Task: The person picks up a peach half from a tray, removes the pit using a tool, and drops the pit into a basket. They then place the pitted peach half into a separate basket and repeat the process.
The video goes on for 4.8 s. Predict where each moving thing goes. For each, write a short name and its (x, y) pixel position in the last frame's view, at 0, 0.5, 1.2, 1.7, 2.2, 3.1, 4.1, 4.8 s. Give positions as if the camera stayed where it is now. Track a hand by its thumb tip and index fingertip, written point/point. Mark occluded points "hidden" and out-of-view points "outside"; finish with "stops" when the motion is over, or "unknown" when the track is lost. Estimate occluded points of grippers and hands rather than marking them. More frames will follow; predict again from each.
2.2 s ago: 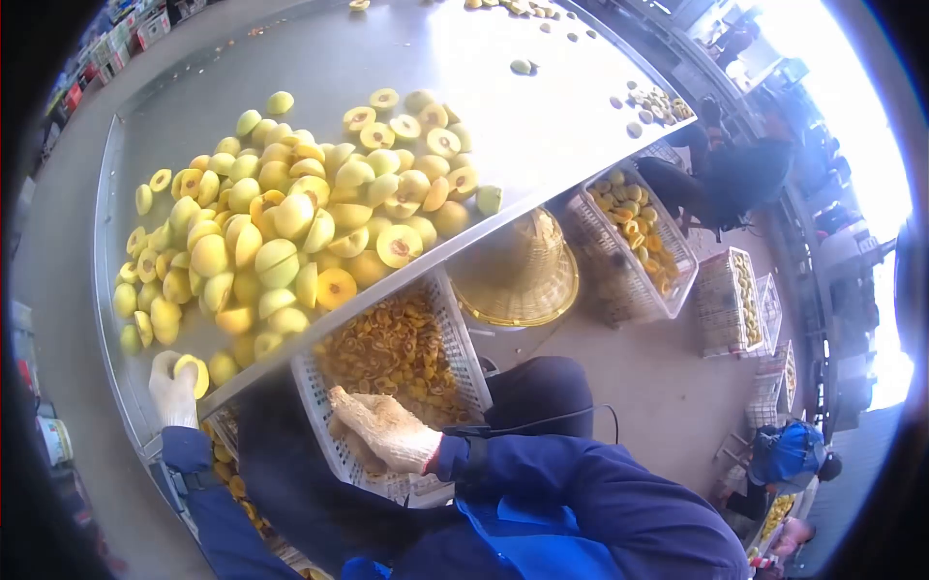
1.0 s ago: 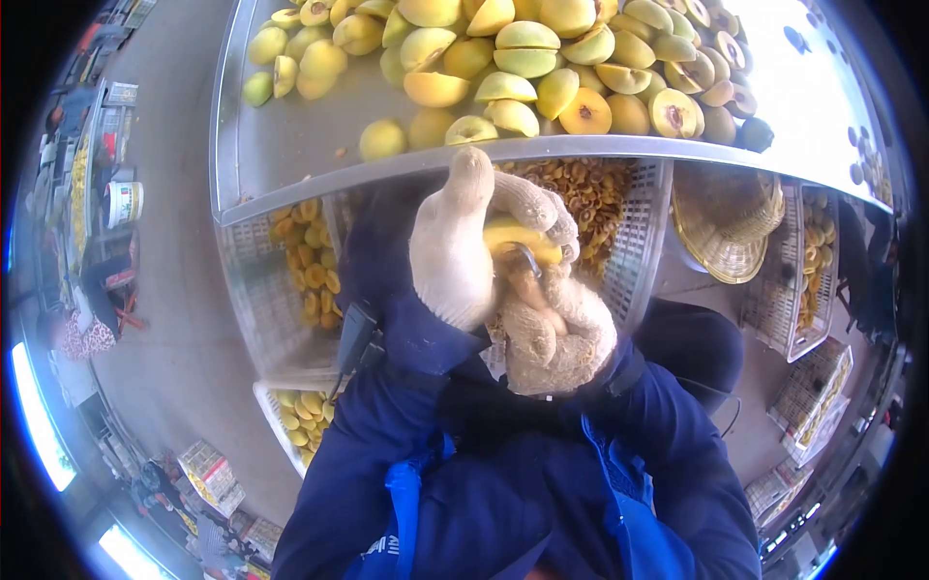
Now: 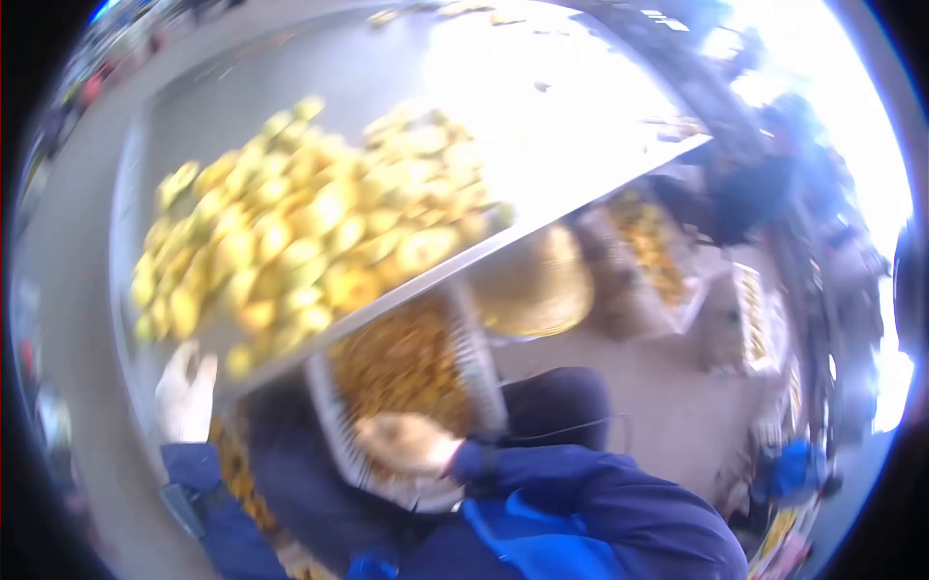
metal loop pitting tool: (357, 420) (359, 398) (351, 365) (335, 391) (322, 382) (323, 390) (346, 411) (363, 401)
yellow peach half: (239, 360) (203, 367) (332, 375) (300, 374) (305, 375) (312, 387) (336, 396) (354, 392)
left hand: (207, 361)/(192, 347) (187, 377)/(194, 335) (296, 346)/(333, 340) (264, 367)/(291, 329) (273, 360)/(302, 335) (288, 368)/(318, 362) (327, 380)/(346, 374) (334, 384)/(357, 372)
right hand: (364, 430)/(371, 436) (363, 408)/(375, 421) (363, 378)/(346, 377) (345, 395)/(345, 410) (328, 410)/(337, 408) (332, 394)/(346, 441) (355, 422)/(371, 453) (379, 398)/(371, 441)

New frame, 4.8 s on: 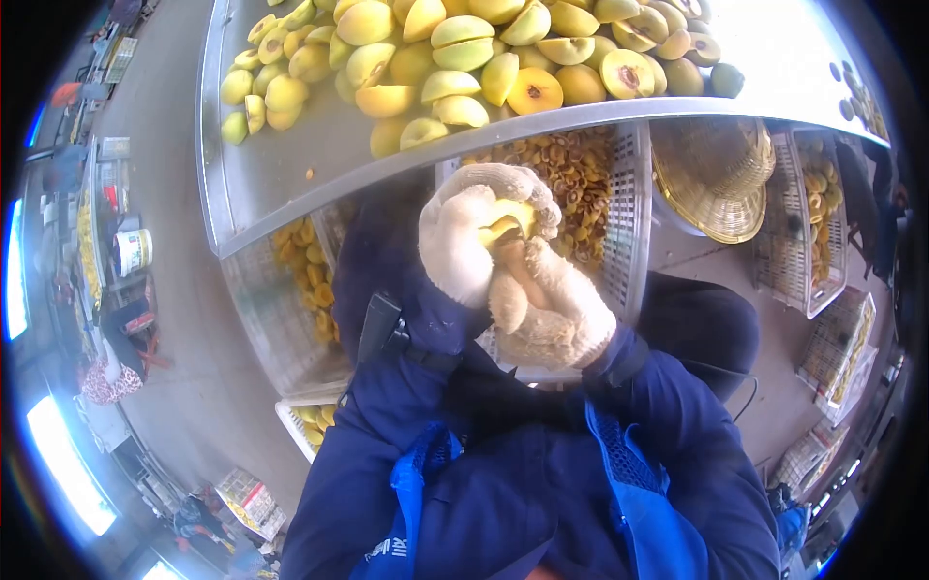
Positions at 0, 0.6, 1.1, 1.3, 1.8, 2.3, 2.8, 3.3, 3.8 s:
metal loop pitting tool: (511, 236) (485, 240) (514, 251) (496, 248) (565, 167) (591, 131) (578, 142) (508, 175) (506, 179)
yellow peach half: (507, 220) (482, 219) hidden hidden hidden hidden hidden hidden hidden
yellow peach half: (385, 100) (385, 100) (385, 100) (385, 100) (419, 135) (525, 191) (478, 175) (478, 160) (492, 170)
left hand: (480, 201)/(521, 192) (464, 188)/(490, 189) (276, 229)/(274, 216) (370, 110)/(338, 104) (418, 136)/(405, 83) (545, 197)/(539, 147) (438, 139)/(482, 118) (417, 143)/(483, 103) (451, 144)/(494, 117)
right hand: (535, 239)/(504, 296) (476, 276)/(496, 276) (532, 259)/(530, 318) (508, 251)/(501, 304) (572, 187)/(537, 240) (589, 151)/(557, 182) (586, 164)/(542, 204) (510, 205)/(510, 225) (505, 203)/(503, 229)

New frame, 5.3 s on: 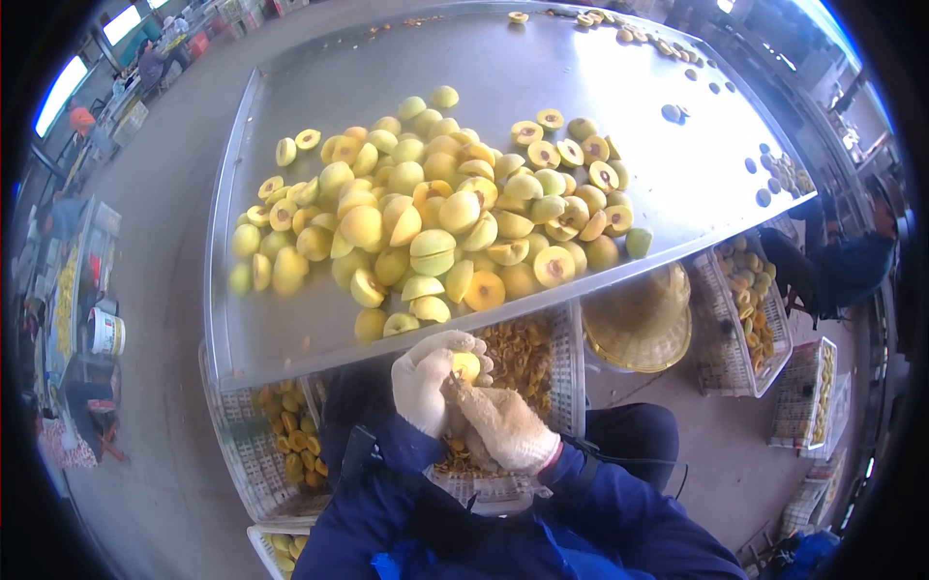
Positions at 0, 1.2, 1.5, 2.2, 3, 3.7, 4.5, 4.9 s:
metal loop pitting tool: (457, 380) (469, 391) (495, 398) (473, 381) (468, 368) (451, 358) (444, 368) (443, 378)
yellow peach half: (463, 367) (468, 369) (439, 367) hidden hidden hidden hidden hidden
yellow peach half: (370, 325) (370, 325) (370, 325) (370, 325) (351, 333) (434, 355) (436, 361) (444, 364)
left hand: (441, 348)/(471, 347) (448, 353)/(473, 353) (396, 327)/(443, 332) (362, 333)/(342, 316) (318, 352)/(352, 288) (421, 345)/(441, 328) (404, 336)/(441, 340) (424, 328)/(452, 346)
right hand: (463, 384)/(458, 432) (488, 384)/(462, 398) (517, 397)/(516, 429) (484, 390)/(476, 431) (476, 384)/(467, 424) (453, 385)/(447, 386) (454, 381)/(454, 430) (451, 384)/(453, 435)

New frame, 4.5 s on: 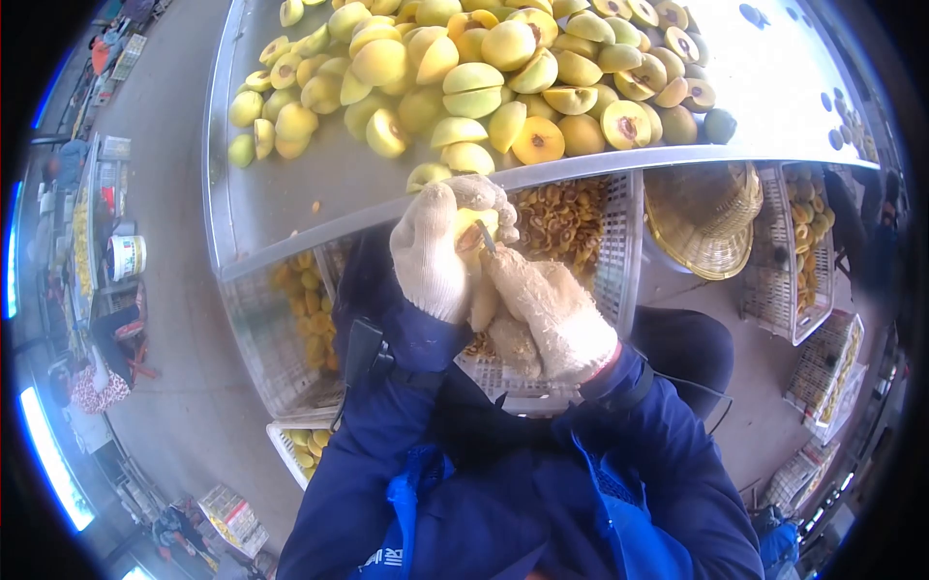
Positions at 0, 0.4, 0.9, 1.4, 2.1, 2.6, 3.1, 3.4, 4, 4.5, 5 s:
metal loop pitting tool: (485, 236) (482, 250) (496, 260) (493, 266) (501, 280) (507, 290) (514, 277) (518, 270) (539, 241) (573, 205) (494, 231)
yellow peach half: (473, 226) (484, 231) (490, 245) (500, 252) (497, 274) (501, 273) (424, 270) hidden hidden hidden hidden
yellow-green peach half: (428, 177) (428, 177) (428, 177) (428, 177) (428, 177) (428, 177) (428, 177) (428, 177) (440, 184) (478, 217) (475, 218)
left hand: (430, 189)/(481, 197) (459, 179)/(497, 207) (461, 194)/(508, 232) (494, 204)/(523, 245) (494, 212)/(527, 266) (467, 234)/(525, 250) (372, 213)/(437, 232) (293, 261)/(282, 242) (444, 146)/(456, 156) (474, 210)/(505, 176) (440, 174)/(494, 163)
right hand: (498, 255)/(492, 325) (494, 259)/(491, 330) (510, 276)/(483, 310) (510, 273)/(492, 331) (503, 307)/(521, 347) (558, 310)/(515, 310) (526, 307)/(540, 307) (523, 286)/(521, 310) (543, 257)/(518, 290) (565, 225)/(540, 256) (495, 268)/(495, 277)

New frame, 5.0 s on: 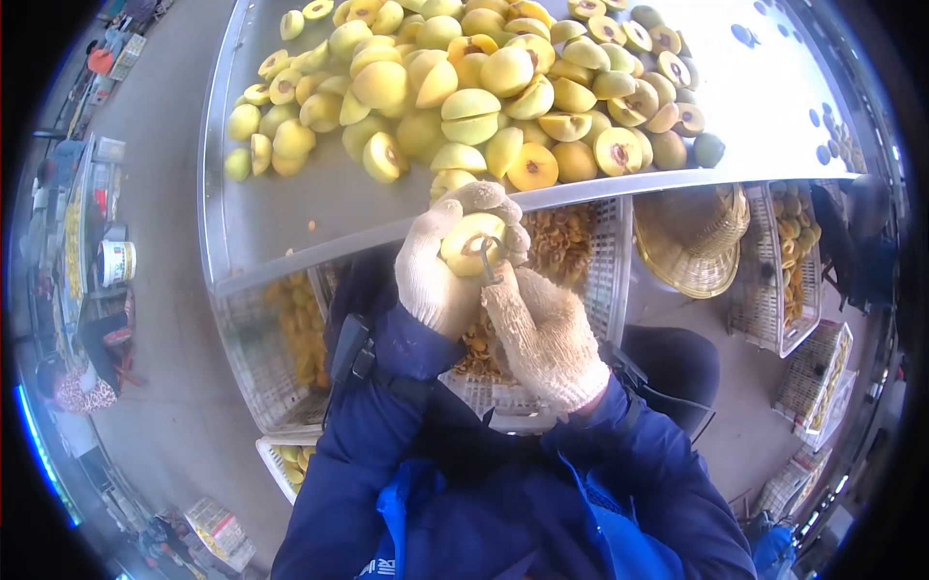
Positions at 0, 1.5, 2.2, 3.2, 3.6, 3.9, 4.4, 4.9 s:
metal loop pitting tool: (491, 257) (483, 275) (494, 284) (527, 294) (511, 276) (532, 250) (564, 228) (558, 231)
yellow-green peach half: (473, 245) (489, 253) (503, 266) (330, 311) hidden hidden hidden hidden
yellow-green peach half: (453, 184) (453, 184) (453, 184) (453, 184) (453, 184) (458, 190) (517, 263) (493, 253)
yellow-green peach half: (457, 158) (457, 158) (457, 158) (457, 158) (457, 158) (427, 183) stops
pale yellow peach half: (383, 157) (383, 157) (383, 157) (383, 157) (383, 157) (381, 169) (394, 183) (394, 183)
left hand: (440, 202)/(492, 191) (484, 201)/(509, 237) (504, 221)/(524, 254) (333, 302)/(345, 272) (488, 187)/(439, 161) (433, 175)/(449, 173) (479, 247)/(518, 229) (446, 239)/(497, 199)
right hand: (491, 293)/(490, 301) (496, 293)/(486, 341) (505, 294)/(497, 350) (532, 302)/(535, 329) (514, 292)/(509, 327) (531, 281)/(514, 306) (538, 269)/(521, 270) (550, 257)/(527, 286)

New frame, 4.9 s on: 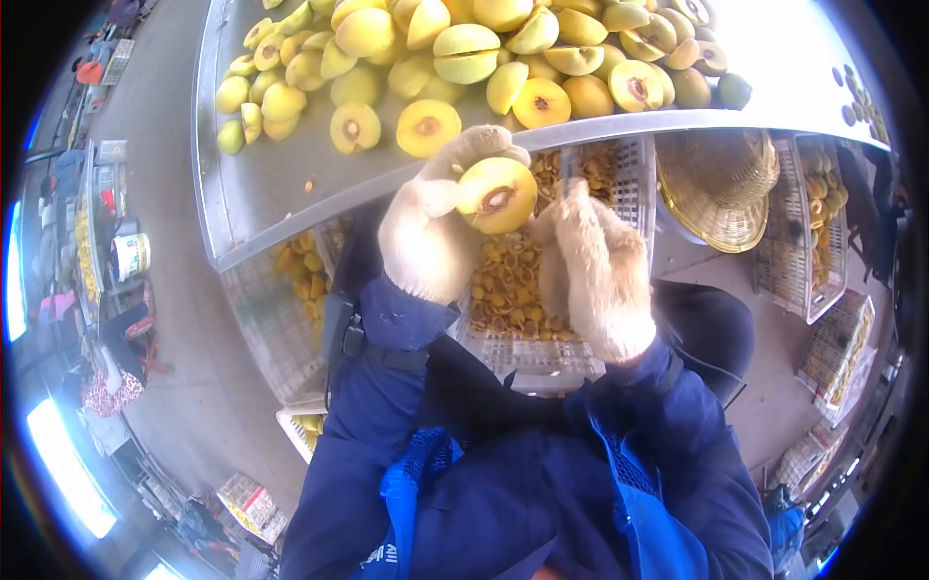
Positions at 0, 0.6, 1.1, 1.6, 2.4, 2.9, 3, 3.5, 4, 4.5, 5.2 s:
metal loop pitting tool: (572, 168) (499, 209) (491, 219) (503, 233) (550, 250) (559, 227) (568, 223) (544, 210) (516, 213) (499, 204) (518, 247)
yellow-green peach half: (496, 196) (485, 200) (479, 209) (493, 213) (507, 260) (482, 257) (413, 285) hidden hidden hidden hidden
yellow-green peach half: (428, 128) (428, 128) (428, 128) (428, 128) (428, 128) (428, 128) (428, 128) (449, 120) (481, 172) (495, 192) (508, 230)
left hand: (439, 182)/(499, 136) (436, 188)/(492, 154) (421, 158)/(489, 176) (452, 133)/(509, 193) (463, 170)/(526, 189) (453, 168)/(502, 194) (386, 198)/(433, 220) (459, 124)/(416, 103) (439, 150)/(489, 111) (460, 164)/(509, 143) (471, 146)/(541, 197)
right hand: (564, 198)/(540, 234) (496, 289)/(489, 230) (490, 271)/(476, 243) (503, 250)/(494, 317) (580, 269)/(541, 261) (574, 240)/(557, 294) (572, 231)/(561, 286) (553, 232)/(538, 288) (520, 252)/(514, 269) (495, 241)/(485, 247) (550, 256)/(513, 285)

